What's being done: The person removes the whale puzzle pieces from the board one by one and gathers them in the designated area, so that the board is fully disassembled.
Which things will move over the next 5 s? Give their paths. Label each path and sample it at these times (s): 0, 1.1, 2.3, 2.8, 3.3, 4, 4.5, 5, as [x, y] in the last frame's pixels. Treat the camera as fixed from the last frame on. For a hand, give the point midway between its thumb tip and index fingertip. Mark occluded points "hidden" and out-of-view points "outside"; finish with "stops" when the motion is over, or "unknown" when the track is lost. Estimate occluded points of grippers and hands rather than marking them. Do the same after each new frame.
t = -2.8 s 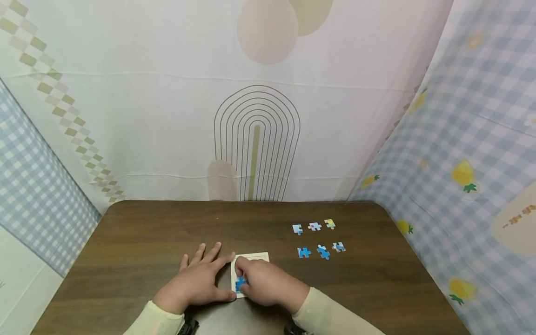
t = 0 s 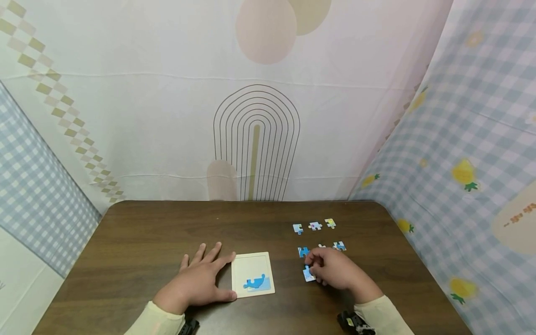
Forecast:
right hand: [310, 268] [299, 268] [259, 277] [258, 282] [259, 284] [260, 284] [262, 283] [264, 288]

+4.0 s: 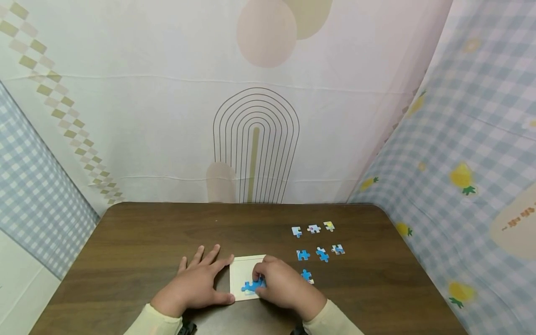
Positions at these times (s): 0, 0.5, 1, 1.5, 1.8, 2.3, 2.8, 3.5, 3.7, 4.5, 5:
blue whale-body edge puzzle piece: [250, 288] [250, 289] [251, 293] [260, 282] [269, 283] [300, 274] [328, 266] [329, 274] stops
right hand: [258, 286] [260, 286] [263, 290] [268, 278] [276, 278] [304, 269] [332, 261] [334, 269] stops

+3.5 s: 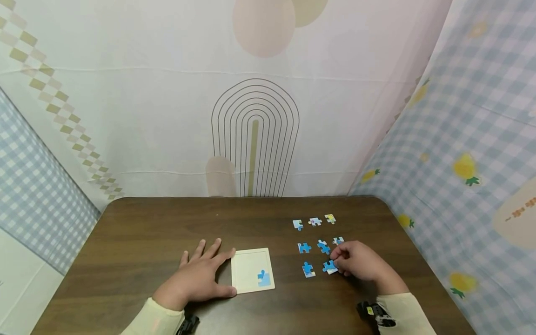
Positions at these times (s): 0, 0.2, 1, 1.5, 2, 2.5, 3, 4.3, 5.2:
right hand: [335, 262] [335, 263] [335, 263] [334, 261] [297, 264] [262, 277] [262, 280] [262, 280] [267, 279]

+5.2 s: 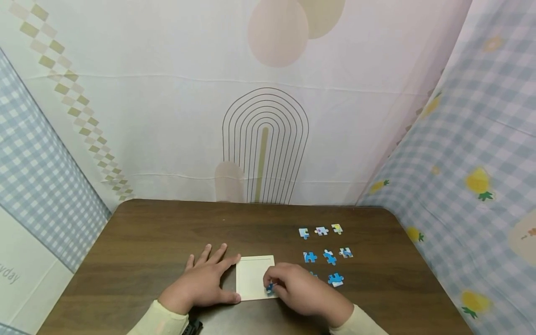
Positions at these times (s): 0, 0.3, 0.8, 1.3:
light blue whale-tail corner puzzle piece: [270, 288] [282, 284] [320, 258] [354, 257]
right hand: [272, 286] [281, 278] [320, 250] [350, 247]

